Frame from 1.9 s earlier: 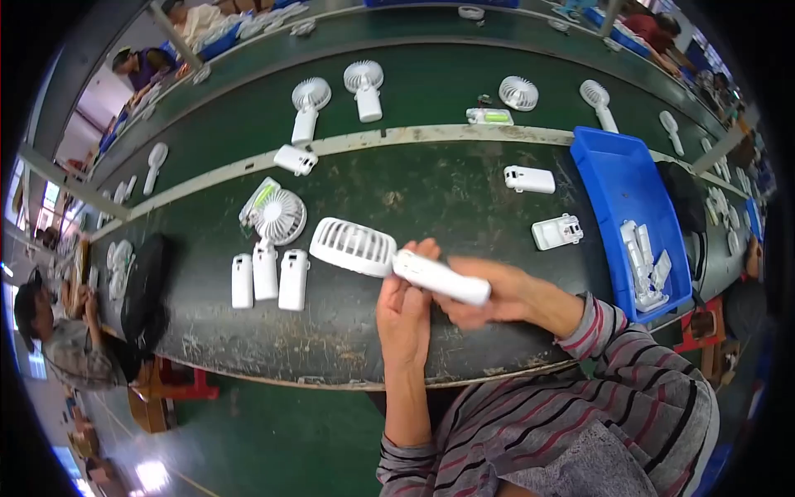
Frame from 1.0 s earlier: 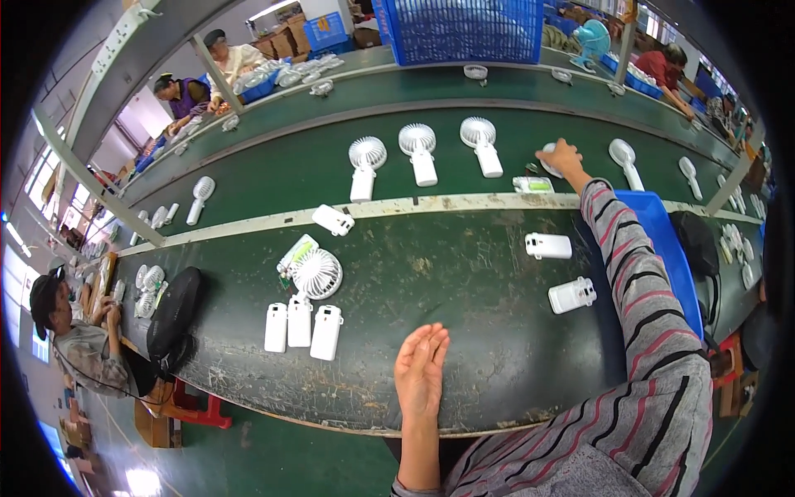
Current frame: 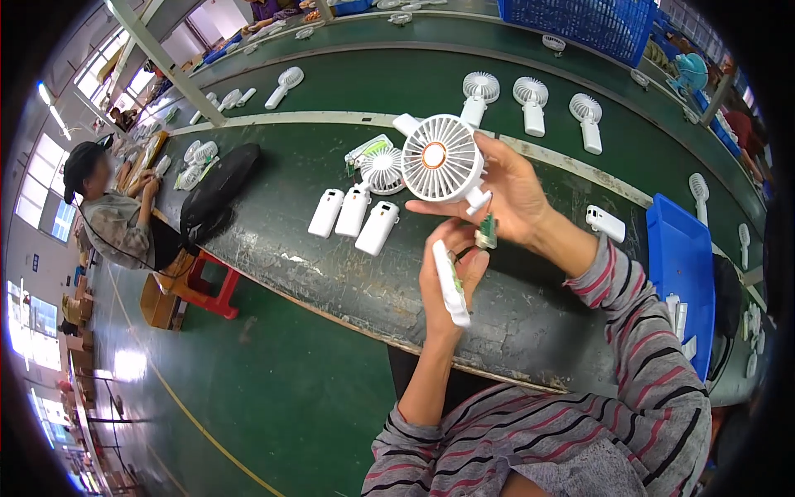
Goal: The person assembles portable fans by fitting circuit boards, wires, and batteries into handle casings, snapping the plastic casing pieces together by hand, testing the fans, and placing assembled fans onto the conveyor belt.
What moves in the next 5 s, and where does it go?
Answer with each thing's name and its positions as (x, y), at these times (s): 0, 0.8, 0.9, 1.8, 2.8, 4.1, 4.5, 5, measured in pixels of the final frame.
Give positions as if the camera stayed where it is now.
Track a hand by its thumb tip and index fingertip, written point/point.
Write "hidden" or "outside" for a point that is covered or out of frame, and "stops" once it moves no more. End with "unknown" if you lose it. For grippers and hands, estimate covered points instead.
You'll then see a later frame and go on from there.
white handheld fan with orange ring: (443, 168) (486, 189) (499, 189) (494, 232) (470, 246) (508, 255) stops
left hand: (485, 253)/(453, 220) (463, 269)/(493, 273) (476, 268)/(489, 274) (506, 300)/(507, 281) (477, 268)/(497, 276) (501, 281)/(517, 278) stops
right hand: (484, 127)/(437, 130) (498, 186)/(489, 175) (508, 187)/(502, 170) (491, 215)/(479, 206) (495, 267)/(495, 260) (527, 288)/(528, 285) stops

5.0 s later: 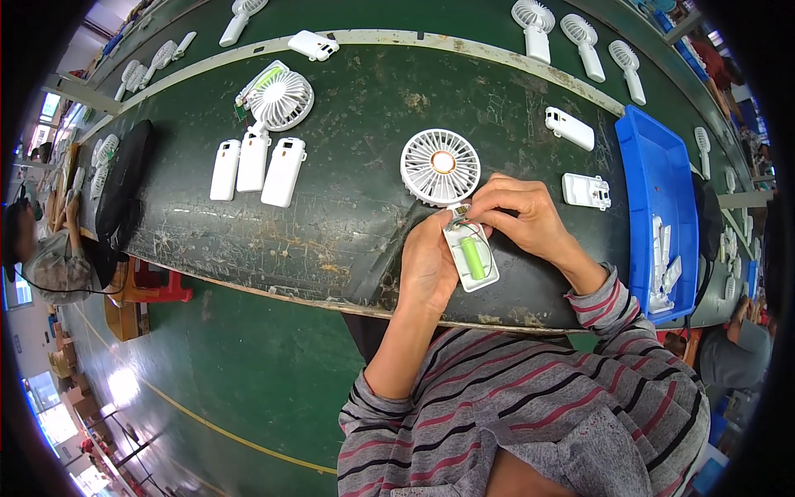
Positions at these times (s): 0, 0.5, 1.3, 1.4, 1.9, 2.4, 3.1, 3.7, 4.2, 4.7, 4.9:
white handheld fan with orange ring: (448, 190) (449, 190) (434, 191) (450, 191) (409, 188) (428, 197) (433, 189) (441, 188) (453, 187) (458, 191) (425, 187)
left hand: (445, 211)/(465, 206) (447, 210)/(461, 204) (460, 225)/(465, 210) (466, 225)/(469, 212) (451, 214)/(446, 183) (464, 223)/(453, 203) (468, 217)/(461, 196) (466, 209)/(471, 199) (468, 204)/(477, 200) (469, 208)/(478, 202) (444, 201)/(456, 195)
right hand: (481, 216)/(475, 213) (479, 229)/(476, 221) (469, 225)/(477, 217) (478, 227)/(485, 219) (470, 232)/(472, 221) (474, 218)/(476, 211) (480, 216)/(483, 202) (478, 216)/(488, 207) (485, 218)/(497, 206) (489, 223)/(503, 213) (511, 198)/(514, 186)

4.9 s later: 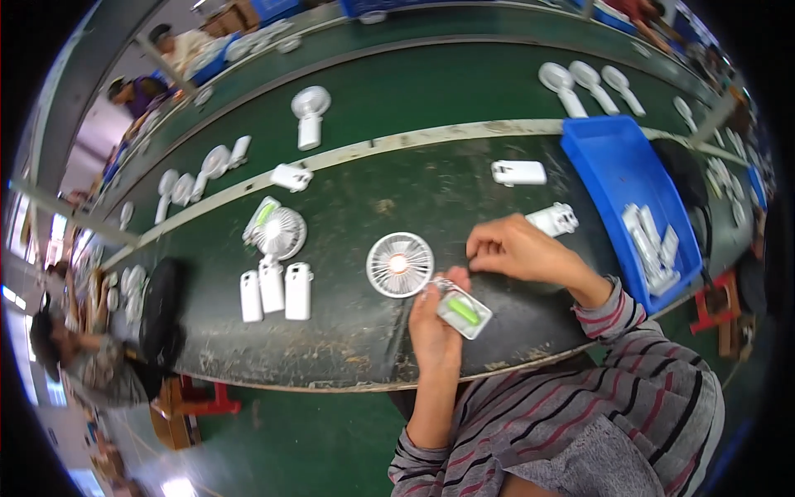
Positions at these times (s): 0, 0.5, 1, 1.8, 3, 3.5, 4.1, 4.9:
white handheld fan with orange ring: (416, 276) (386, 303) (396, 280) (417, 269) (422, 276) (417, 279) (418, 270) (420, 282)
white plastic handle cover: (519, 173) (521, 173) (492, 210) (489, 234) (487, 229) (489, 231) (483, 264) (485, 285)
left hand: (434, 282)/(443, 274) (434, 274)/(444, 263) (453, 267)/(449, 253) (455, 264)/(463, 251) (465, 283)/(452, 261) (445, 279)/(448, 263) (433, 268)/(450, 254) (476, 284)/(464, 252)
right hand: (484, 263)/(484, 251) (539, 185)/(526, 160) (504, 224)/(494, 190) (502, 242)/(499, 223) (477, 273)/(489, 273) (499, 246)/(492, 218) (498, 278)/(486, 243) (489, 313)/(493, 297)

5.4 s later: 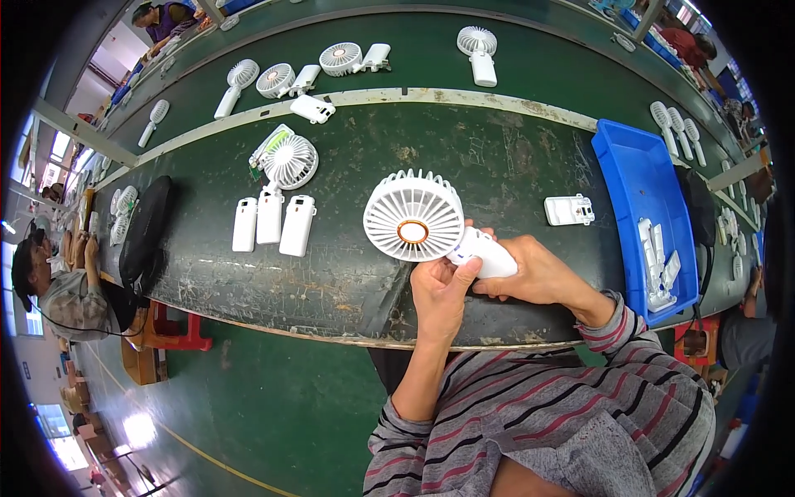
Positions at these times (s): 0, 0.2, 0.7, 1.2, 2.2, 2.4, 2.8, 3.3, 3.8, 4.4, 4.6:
white handheld fan with orange ring: (432, 229) (436, 220) (572, 63) (627, 125) stops
white plastic handle cover: (484, 253) (494, 251) (574, 89) hidden hidden hidden hidden hidden hidden hidden hidden
white handheld fan with orange ring: (345, 58) (345, 58) (345, 58) (345, 58) (374, 44) (358, 27) outside (370, 185) (396, 179) (447, 278) (395, 258)
left hand: (481, 256)/(467, 221) (477, 249)/(465, 207) (511, 277)/(517, 250) (585, 442)/(624, 389) (564, 358)/(563, 323) (538, 321)/(536, 294) (440, 212)/(361, 182) (406, 264)/(402, 229) (449, 280)/(442, 235) (405, 247)/(407, 239) (441, 281)/(434, 251)
right hand: (480, 290)/(486, 278) (497, 236)/(473, 257) (566, 76)/(567, 81) (516, 62)/(515, 53) (398, 64)/(408, 57) (408, 55)/(413, 38) (438, 24)/(419, 16) (456, 88)/(437, 89) (466, 94)/(449, 95) (487, 307)/(436, 189) (418, 189)/(401, 160)

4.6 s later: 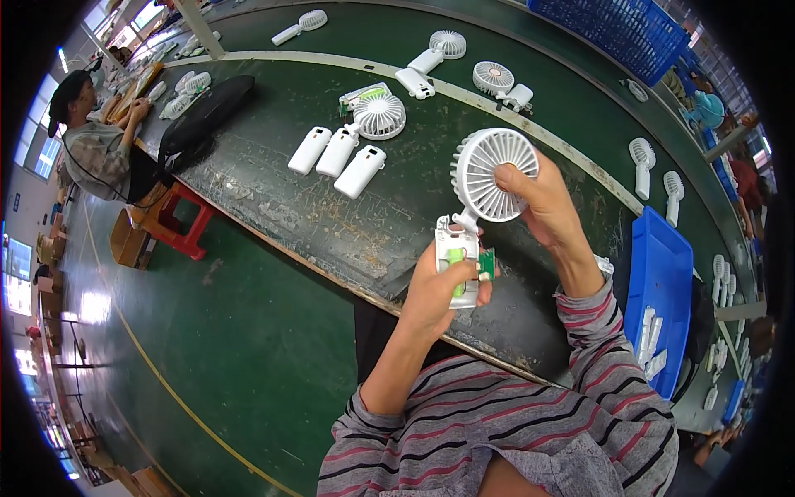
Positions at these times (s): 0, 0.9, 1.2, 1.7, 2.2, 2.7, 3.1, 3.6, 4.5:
white handheld fan with orange ring: (484, 199) (481, 209) (474, 223) (438, 212) (463, 221) (474, 223) (486, 231) stops
left hand: (474, 267)/(477, 240) (488, 281)/(486, 251) (472, 248)/(485, 250) (442, 226)/(466, 235) (475, 244)/(491, 245) (477, 246)/(491, 247) (481, 251)/(498, 255) (480, 252)/(495, 256) (492, 264)/(500, 257)
right hand: (499, 174)/(488, 151) (477, 186)/(473, 176) (467, 209)/(471, 190) (481, 245)/(466, 220) (496, 251)/(491, 236) (502, 273)/(503, 266) (508, 264)/(509, 258) (508, 266)/(505, 260) (501, 269)/(504, 267)

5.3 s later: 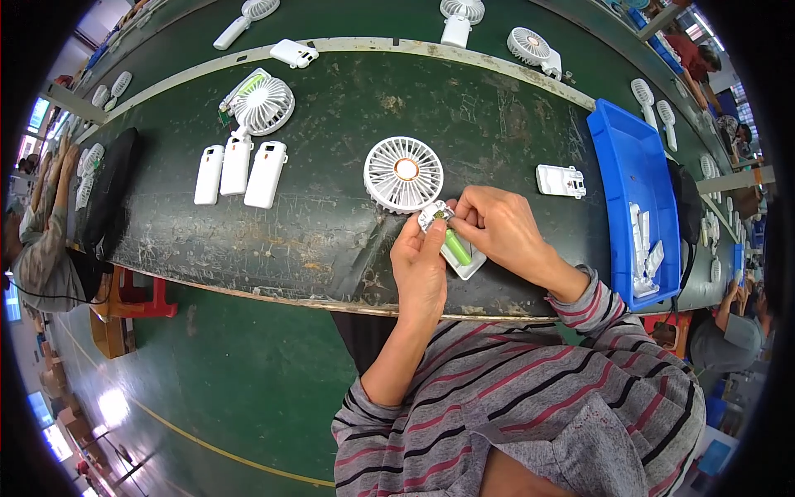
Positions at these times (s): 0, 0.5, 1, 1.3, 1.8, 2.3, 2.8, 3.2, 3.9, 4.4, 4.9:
white handheld fan with orange ring: (416, 194) (412, 194) (416, 186) (414, 187) (419, 190) (432, 187) (420, 186) (414, 189) (406, 189) stops
white plastic handle cover: (560, 181) (556, 180) (531, 198) (535, 214) (538, 205) stops
left hand: (440, 220)/(440, 202) (435, 212)/(442, 197) (447, 204)/(445, 188) (453, 209)/(445, 192) (454, 216)/(445, 192) (463, 221)/(452, 189) (458, 217)/(446, 188) (454, 219)/(438, 189) (455, 212)/(439, 187) stops
right hand: (457, 220)/(470, 216) (559, 192)/(552, 160) (541, 214)/(533, 192) (564, 232)/(531, 204) (489, 241)/(478, 230) (497, 250)/(496, 242) (485, 243)/(485, 235) (479, 221)/(472, 207) (458, 247)/(455, 205) (487, 241)/(485, 217) (479, 234)/(474, 224)

